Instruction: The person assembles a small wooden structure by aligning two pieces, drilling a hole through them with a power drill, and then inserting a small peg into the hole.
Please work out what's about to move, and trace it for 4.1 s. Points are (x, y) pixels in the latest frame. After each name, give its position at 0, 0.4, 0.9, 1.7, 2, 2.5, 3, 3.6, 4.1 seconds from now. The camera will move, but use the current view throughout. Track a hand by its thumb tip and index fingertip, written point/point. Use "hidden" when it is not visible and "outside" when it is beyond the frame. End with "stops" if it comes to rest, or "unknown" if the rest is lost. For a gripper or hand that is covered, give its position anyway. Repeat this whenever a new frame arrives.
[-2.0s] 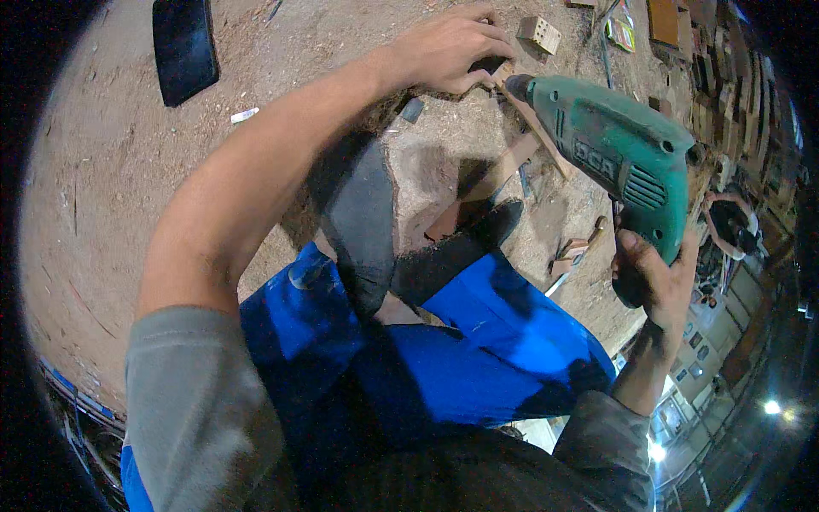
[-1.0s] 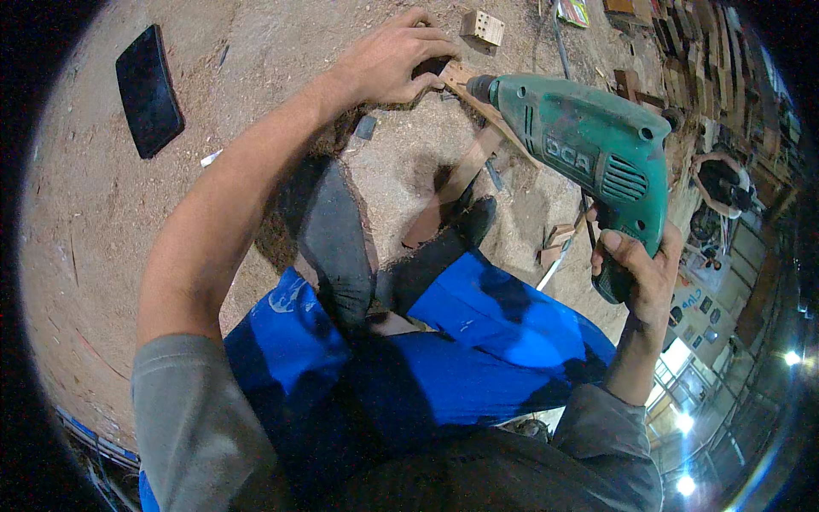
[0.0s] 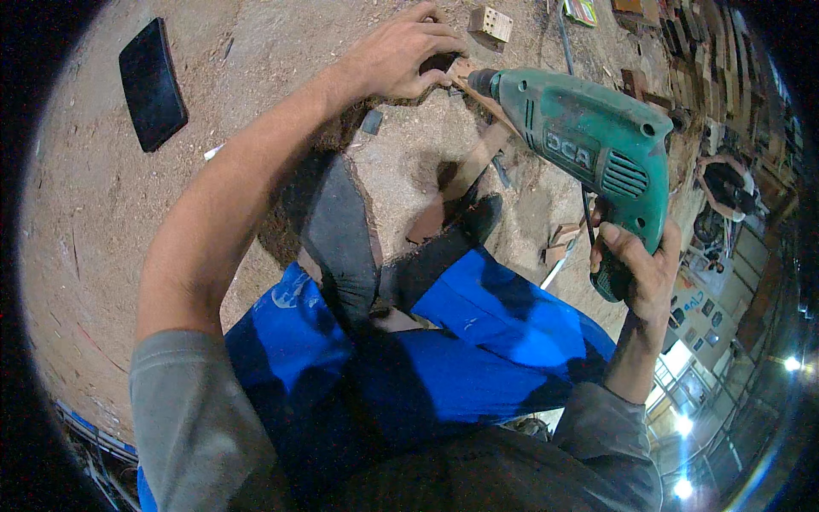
green power drill: (589, 134) (592, 131) (585, 131) (587, 121) (594, 115) (619, 164) (649, 107) (578, 21) outside
right hand: (607, 229)/(605, 208) (613, 224)/(613, 205) (607, 227)/(608, 202) (614, 214)/(614, 193) (623, 207)/(623, 188) (638, 256)/(644, 225) (634, 173)/(642, 150) (549, 60)/(572, 22) (516, 30)/outside

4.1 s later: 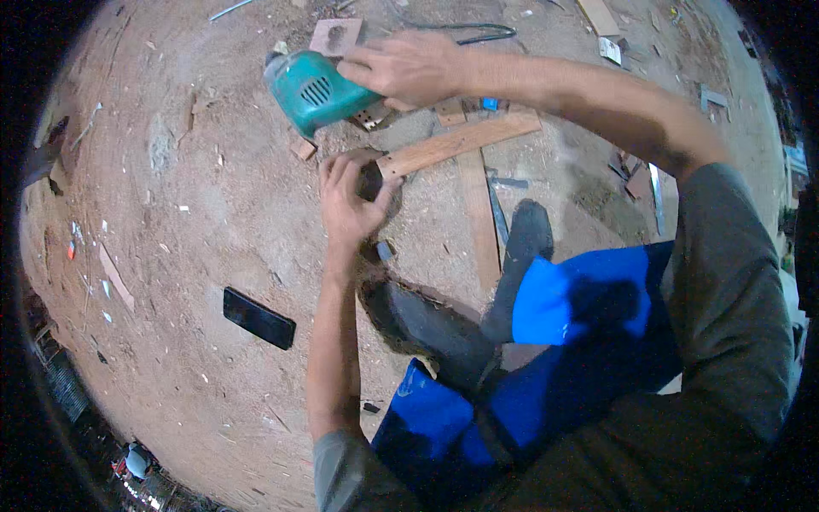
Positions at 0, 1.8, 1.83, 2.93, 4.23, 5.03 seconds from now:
green power drill: (320, 90) (370, 77) stops
T-shaped wooden assembly: (466, 137) (452, 128) (450, 128) (468, 139) (468, 139) (480, 130)
dark gray flexible strip: hidden hidden hidden hidden (609, 162) (631, 160)
left hand: (397, 181)/(378, 158) (386, 175)/(371, 149) (387, 177)/(372, 150) (605, 177)/(602, 163) (375, 160)/(362, 155) (397, 150)/(383, 145)
right hand: (386, 91)/(350, 66) (612, 165)/(616, 160) (610, 164)/(615, 159) (652, 150)/(649, 153) (621, 171)/(622, 155) (632, 170)/(629, 161)

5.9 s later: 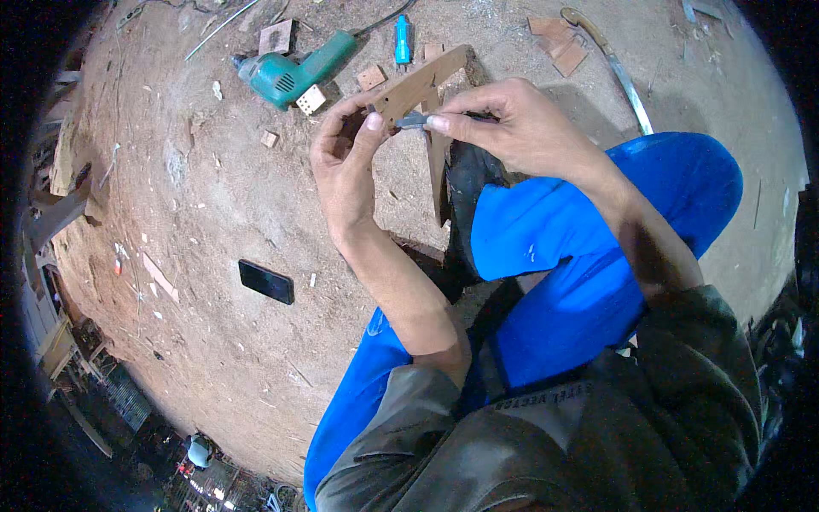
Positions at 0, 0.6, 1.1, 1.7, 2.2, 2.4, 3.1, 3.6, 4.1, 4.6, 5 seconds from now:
T-shaped wooden assembly: (422, 84) (426, 82) (426, 82) (431, 80) (439, 71) (439, 75) (443, 74) stops
dark gray flexible strip: (420, 122) (505, 61) (496, 85) (492, 99) (511, 72) (510, 74) (500, 78) (484, 76) (476, 62) (475, 61) (488, 63)
left hand: (373, 114)/(369, 96) (386, 109)/(392, 96) (387, 110)/(397, 101) (399, 110)/(406, 103) (439, 128)/(414, 84) (444, 119)/(426, 91) (441, 107)/(431, 119) (434, 106)/(416, 123) (435, 114)/(424, 110) (434, 107)/(421, 112) (431, 101)/(422, 113)
right hand: (444, 126)/(440, 121) (481, 72)/(472, 71) (437, 120)/(437, 98) (443, 106)/(431, 102) (450, 89)/(440, 93) (444, 102)/(434, 106) (450, 110)/(444, 112) (443, 126)/(428, 105) (449, 109)/(436, 109) (444, 113)/(433, 111) (443, 120)/(430, 103)

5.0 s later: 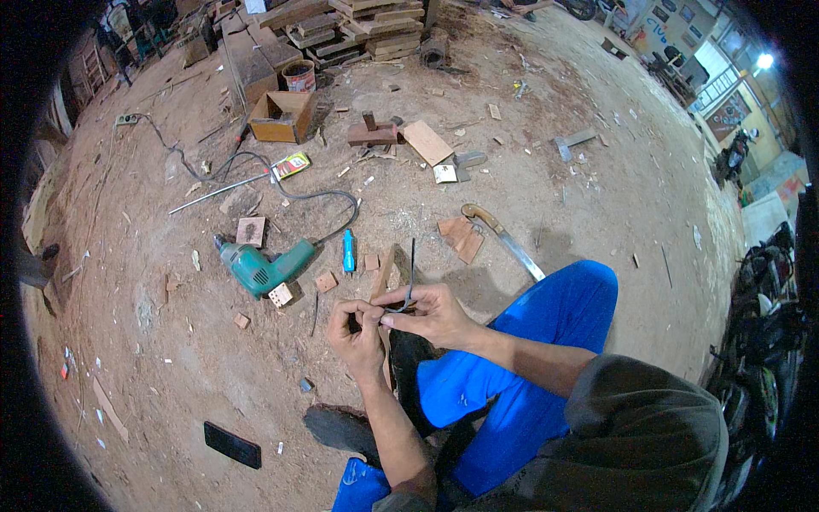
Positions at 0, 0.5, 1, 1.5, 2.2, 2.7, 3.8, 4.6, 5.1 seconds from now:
dark gray flexible strip: (412, 274) (421, 287) (404, 273) (396, 294) (394, 304) (402, 290) (383, 342) (396, 346) (418, 338)
left hand: (377, 304)/(371, 312) (373, 306)/(368, 318) (387, 311)/(375, 302) (373, 305)/(370, 311) (373, 305)/(371, 312) (375, 298)/(374, 298) (370, 333)/(351, 297) (373, 335)/(357, 313) (370, 333)/(362, 315)
right hand: (387, 316)/(377, 305) (387, 319)/(381, 313) (388, 301)/(380, 303) (388, 302)/(379, 306) (391, 311)/(381, 309) (394, 300)/(387, 305) (381, 315)/(390, 306) (383, 321)/(390, 317) (387, 326)/(386, 313)

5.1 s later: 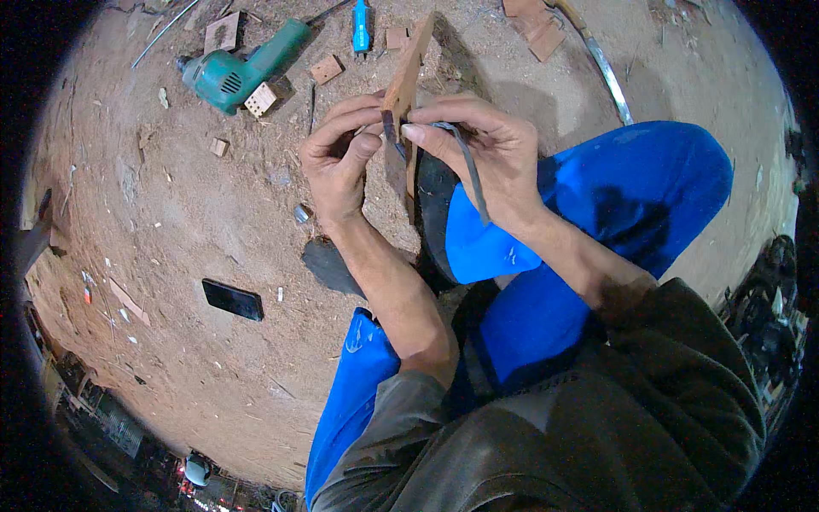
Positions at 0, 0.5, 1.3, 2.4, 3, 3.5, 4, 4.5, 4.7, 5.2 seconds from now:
T-shaped wooden assembly: (406, 79) (407, 83) (409, 82) (399, 62) (382, 57) (376, 57) (359, 74) (345, 79) (326, 74) (326, 78)
dark gray flexible strip: (468, 160) (488, 133) (496, 116) (484, 79) (478, 100) (470, 111) (417, 112) (393, 132) (362, 95) (389, 54)
blue marker: (361, 27) (361, 27) (361, 27) (361, 27) (361, 27) (374, 15) (369, 26) stops
flat brown angular piece: (534, 26) (534, 26) (534, 26) (534, 26) (534, 26) (534, 26) (534, 26) (534, 26) (520, 21) (386, 81)
left hand: (386, 144)/(376, 114) (390, 132)/(383, 111) (398, 123)/(392, 111) (364, 88)/(356, 86) (401, 90)/(400, 87) (428, 127)/(413, 83) (414, 141)/(407, 113) (383, 132)/(384, 106) (371, 111)/(362, 94) (379, 104)/(363, 96)
right hand: (417, 134)/(416, 111) (430, 131)/(420, 117) (430, 130)/(437, 107) (459, 84)/(452, 77) (450, 115)/(441, 98) (447, 120)/(435, 101) (502, 42)/(495, 23) (535, 11)/(547, 12) (525, 7)/(534, 7) (425, 32)/(430, 13)

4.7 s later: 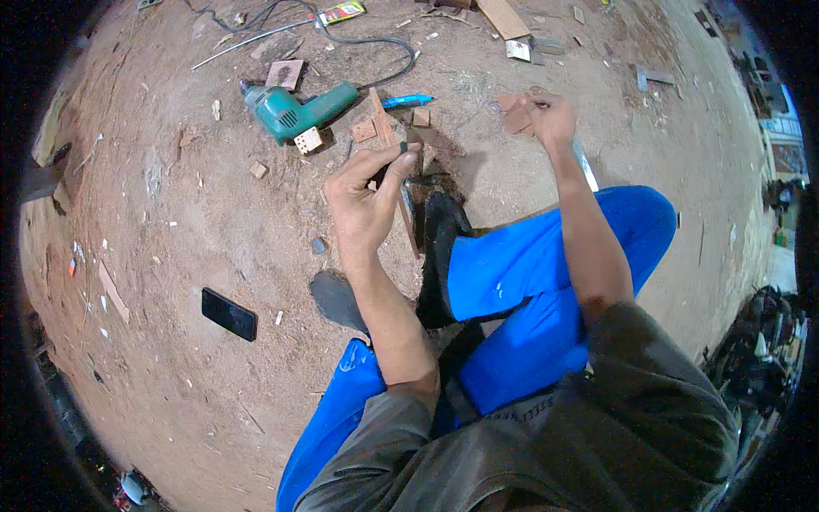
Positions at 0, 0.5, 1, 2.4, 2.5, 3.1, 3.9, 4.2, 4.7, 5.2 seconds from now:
dark gray flexible strip: (406, 148) (427, 125) (414, 156) (414, 161) (414, 161) (424, 167) (422, 183) (419, 182) (416, 197) (407, 190)
flat brown angular piece: (516, 113) (432, 137) (387, 131) (406, 182) (406, 183) (414, 179) hidden hidden hidden hidden
left hand: (410, 161)/(406, 148) (414, 159)/(403, 151) (418, 165)/(409, 157) (411, 167)/(406, 156) (410, 167)/(406, 156) (409, 180)/(404, 166) (395, 180)/(396, 168) (403, 181)/(393, 172) (405, 204)/(398, 196) (393, 188)/(383, 177)
right hand: (522, 101)/(529, 101) (454, 114)/(458, 101) (415, 138)/(422, 134) (425, 168)/(422, 159) (423, 168)/(420, 159) (444, 167)/(437, 161) (443, 177)/(431, 179) (440, 188)/(425, 181) (436, 217)/(428, 208) (430, 199)/(421, 193)

